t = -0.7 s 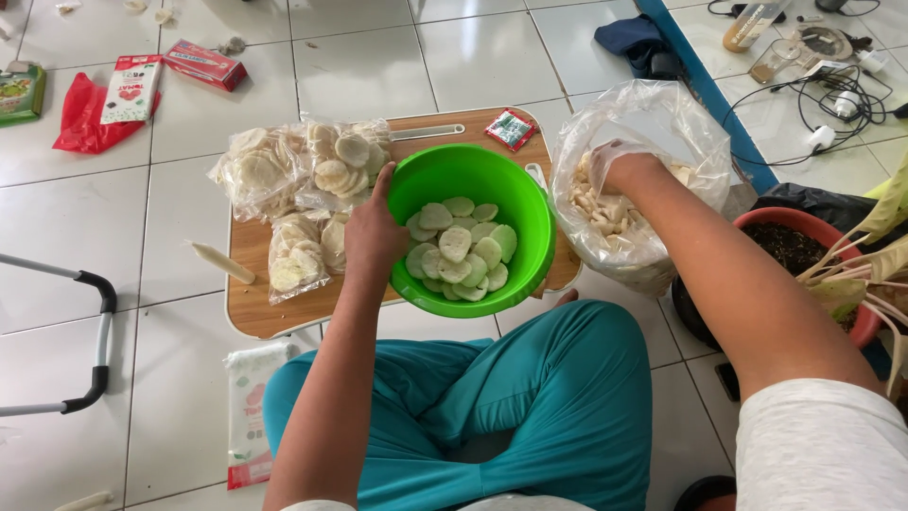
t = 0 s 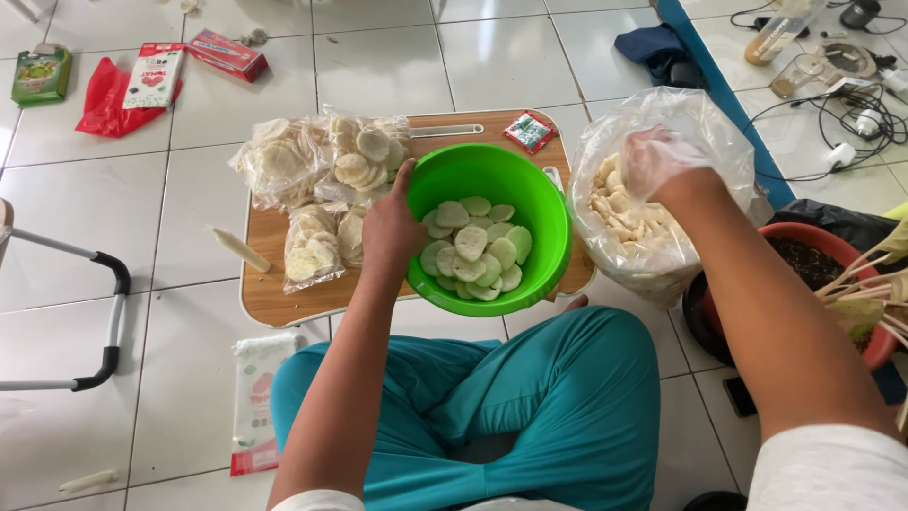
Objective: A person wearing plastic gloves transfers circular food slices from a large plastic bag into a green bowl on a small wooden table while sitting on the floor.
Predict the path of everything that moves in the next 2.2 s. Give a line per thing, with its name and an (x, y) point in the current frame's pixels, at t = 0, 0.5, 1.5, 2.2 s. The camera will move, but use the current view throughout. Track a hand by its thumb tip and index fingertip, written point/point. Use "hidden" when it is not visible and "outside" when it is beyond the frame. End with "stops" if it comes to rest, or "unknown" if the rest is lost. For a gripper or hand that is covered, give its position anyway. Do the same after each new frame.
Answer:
left hand: (412, 224)/(411, 159) (415, 221)/(418, 155) (420, 220)/(419, 159) (424, 209)/(412, 166)
right hand: (639, 159)/(645, 162) (517, 217)/(518, 199) (509, 237)/(511, 232) (532, 237)/(535, 240)

